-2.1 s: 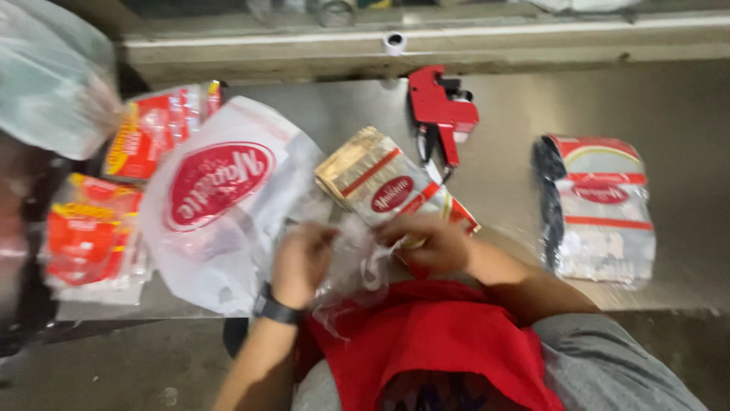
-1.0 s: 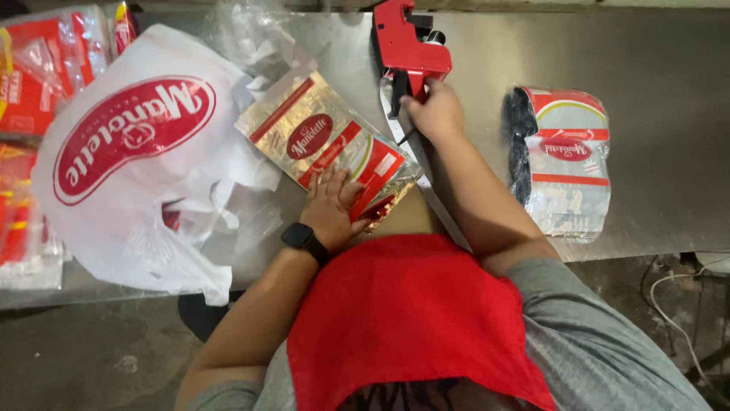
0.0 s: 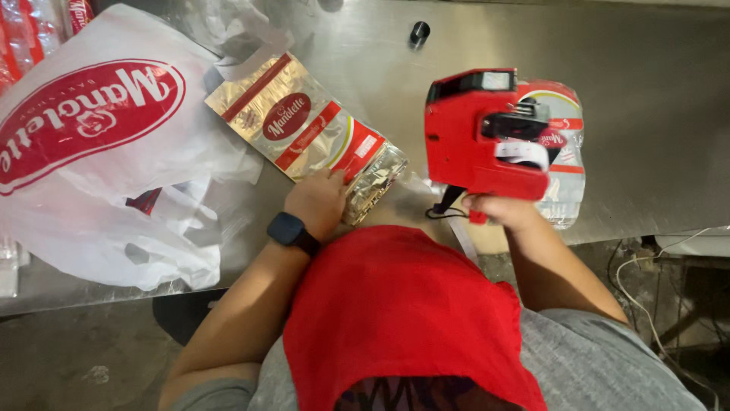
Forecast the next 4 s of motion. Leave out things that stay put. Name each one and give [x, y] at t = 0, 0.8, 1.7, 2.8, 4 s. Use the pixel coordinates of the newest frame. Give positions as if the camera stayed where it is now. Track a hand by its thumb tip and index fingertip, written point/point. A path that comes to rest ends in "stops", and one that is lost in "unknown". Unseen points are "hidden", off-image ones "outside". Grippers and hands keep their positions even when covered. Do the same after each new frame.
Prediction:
red price label gun: [479, 148] [474, 126] [480, 118] [464, 113] [416, 146]
stack of gold and red foil pouches: [306, 135] [309, 135] [298, 141] [324, 162] [294, 126]
single silver and red foil pouch: hidden hidden [397, 136] [374, 99] [374, 99]
left hand: [343, 186]/[339, 183] [329, 178]/[334, 167] [354, 167]/[345, 129] [272, 170]/[264, 157] [338, 198]/[323, 173]
right hand: [466, 203]/[458, 177] [481, 171]/[474, 157] [484, 159]/[460, 148] [464, 152]/[460, 142] [452, 188]/[427, 181]

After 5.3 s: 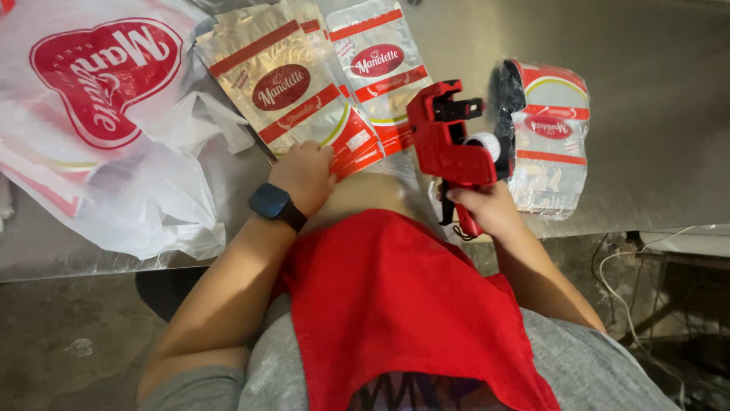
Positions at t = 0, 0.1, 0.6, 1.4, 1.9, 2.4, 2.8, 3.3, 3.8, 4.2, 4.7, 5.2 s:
red price label gun: [452, 146] [440, 149] [437, 147] [448, 134] [419, 158] [456, 139] [452, 143] [410, 157] [433, 143] [449, 136] [408, 153] [445, 129]
left hand: [333, 175]/[325, 161] [336, 172]/[327, 155] [342, 150]/[330, 144] [338, 164]/[329, 158] [335, 142]/[339, 127] [345, 163]/[339, 156] [344, 158]/[333, 153] [338, 160]/[342, 148] [322, 140]/[327, 123] [343, 167]/[338, 154] [313, 136]/[326, 112] [335, 160]/[331, 147]
right hand: [453, 197]/[450, 179] [445, 201]/[443, 181] [437, 198]/[436, 178] [449, 187]/[451, 164] [423, 205]/[429, 166] [451, 190]/[455, 166] [449, 191]/[451, 169] [428, 200]/[427, 169] [433, 193]/[438, 156] [452, 184]/[457, 149] [422, 194]/[425, 154] [444, 181]/[446, 156]

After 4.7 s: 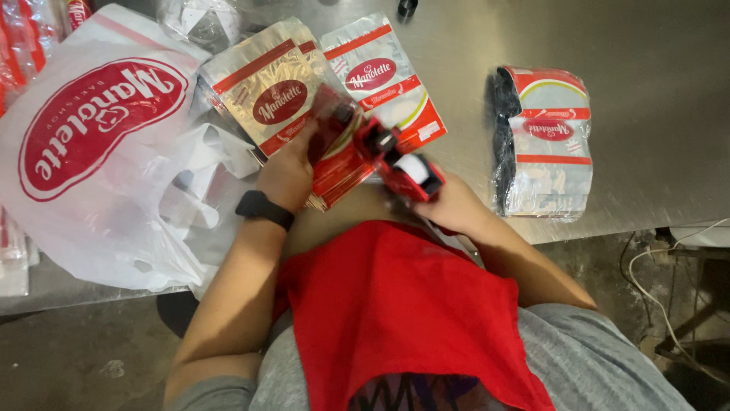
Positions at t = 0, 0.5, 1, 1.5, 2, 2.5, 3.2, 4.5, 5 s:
red price label gun: [399, 166] [432, 140] [433, 138] [415, 146] [440, 136] [414, 158] [425, 158] [405, 168] [422, 150]
left hand: [308, 155]/[319, 132] [330, 177]/[326, 164] [331, 176]/[329, 167] [319, 163]/[321, 151] [335, 181]/[329, 168] [317, 166]/[328, 146] [330, 173]/[335, 163] [317, 163]/[322, 152] [334, 174]/[327, 169]
right hand: [416, 204]/[416, 164] [435, 190]/[436, 166] [437, 186]/[441, 149] [416, 195]/[421, 169] [439, 182]/[442, 153] [421, 195]/[424, 154] [433, 200]/[436, 160] [419, 208]/[428, 170] [426, 197]/[430, 170]

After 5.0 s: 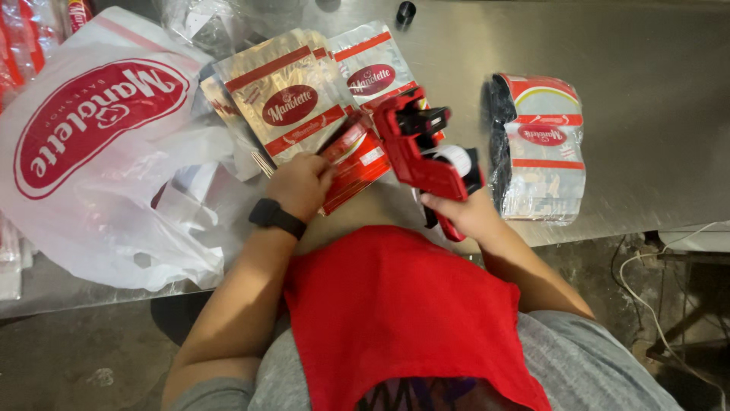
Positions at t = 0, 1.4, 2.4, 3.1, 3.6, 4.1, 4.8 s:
red price label gun: [424, 152] [469, 141] [434, 155] [437, 147] [418, 157] [437, 148] [462, 150]
left hand: [337, 174]/[329, 169] [323, 173]/[340, 148] [322, 170]/[335, 144] [335, 185]/[333, 161] [316, 166]/[328, 137] [329, 177]/[332, 159] [345, 187]/[339, 177]
right hand: [428, 198]/[432, 172] [468, 197]/[451, 177] [427, 201]/[432, 181] [432, 191]/[441, 167] [415, 202]/[427, 169] [434, 196]/[437, 168] [452, 198]/[463, 168]

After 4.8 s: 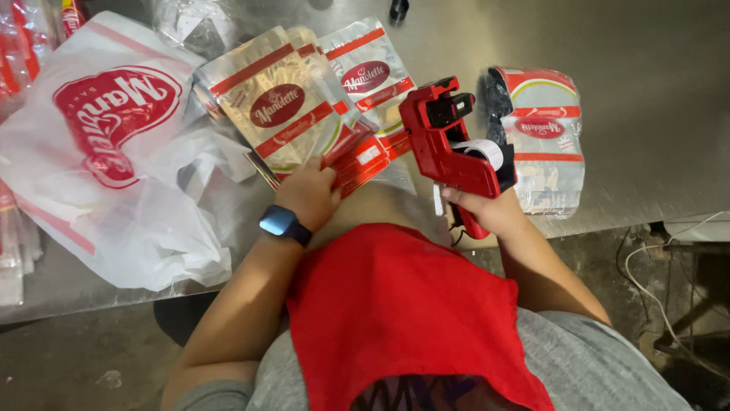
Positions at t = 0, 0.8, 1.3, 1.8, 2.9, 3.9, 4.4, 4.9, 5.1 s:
red price label gun: [454, 146] [436, 146] [434, 152] [405, 170] [450, 140] [444, 147] [437, 148] [435, 154] [451, 144]
left hand: [338, 187]/[332, 178] [327, 175]/[325, 169] [330, 190]/[329, 176] [318, 168]/[322, 162] [327, 185]/[331, 172] [331, 180]/[328, 174] [324, 173]/[327, 164] [334, 193]/[332, 175] [336, 195]/[333, 174]
right hand: [445, 195]/[455, 164] [430, 192]/[436, 167] [431, 197]/[438, 163] [407, 210]/[412, 176] [449, 185]/[451, 162] [438, 194]/[445, 167] [434, 196]/[439, 173] [435, 202]/[442, 162] [442, 190]/[451, 159]

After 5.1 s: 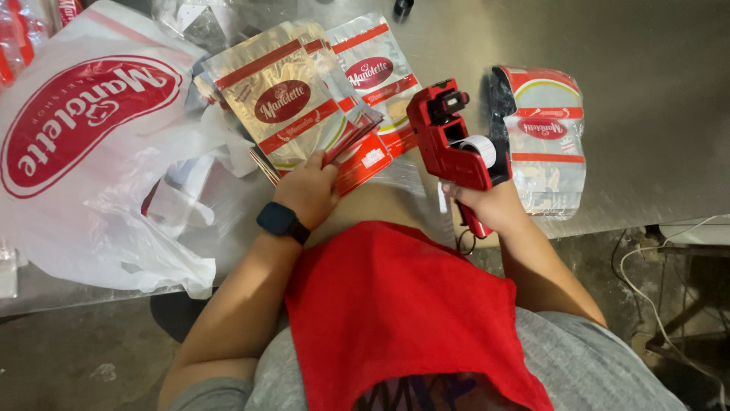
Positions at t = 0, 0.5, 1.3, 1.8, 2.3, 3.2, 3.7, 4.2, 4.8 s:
red price label gun: [454, 143] [431, 152] [423, 154] [409, 165] [447, 143] [446, 140] [429, 164] [469, 138] [470, 142]
left hand: [336, 192]/[334, 171] [326, 175]/[326, 161] [334, 194]/[331, 171] [314, 170]/[326, 150] [334, 199]/[329, 177] [315, 167]/[309, 176] [316, 184]/[325, 171] [326, 190]/[320, 187] [301, 179]/[301, 176]
right hand: [443, 189]/[453, 158] [428, 200]/[436, 170] [425, 199]/[429, 174] [414, 209]/[422, 170] [441, 190]/[447, 164] [437, 190]/[442, 169] [438, 206]/[445, 167] [476, 171]/[461, 160] [478, 173]/[460, 164]

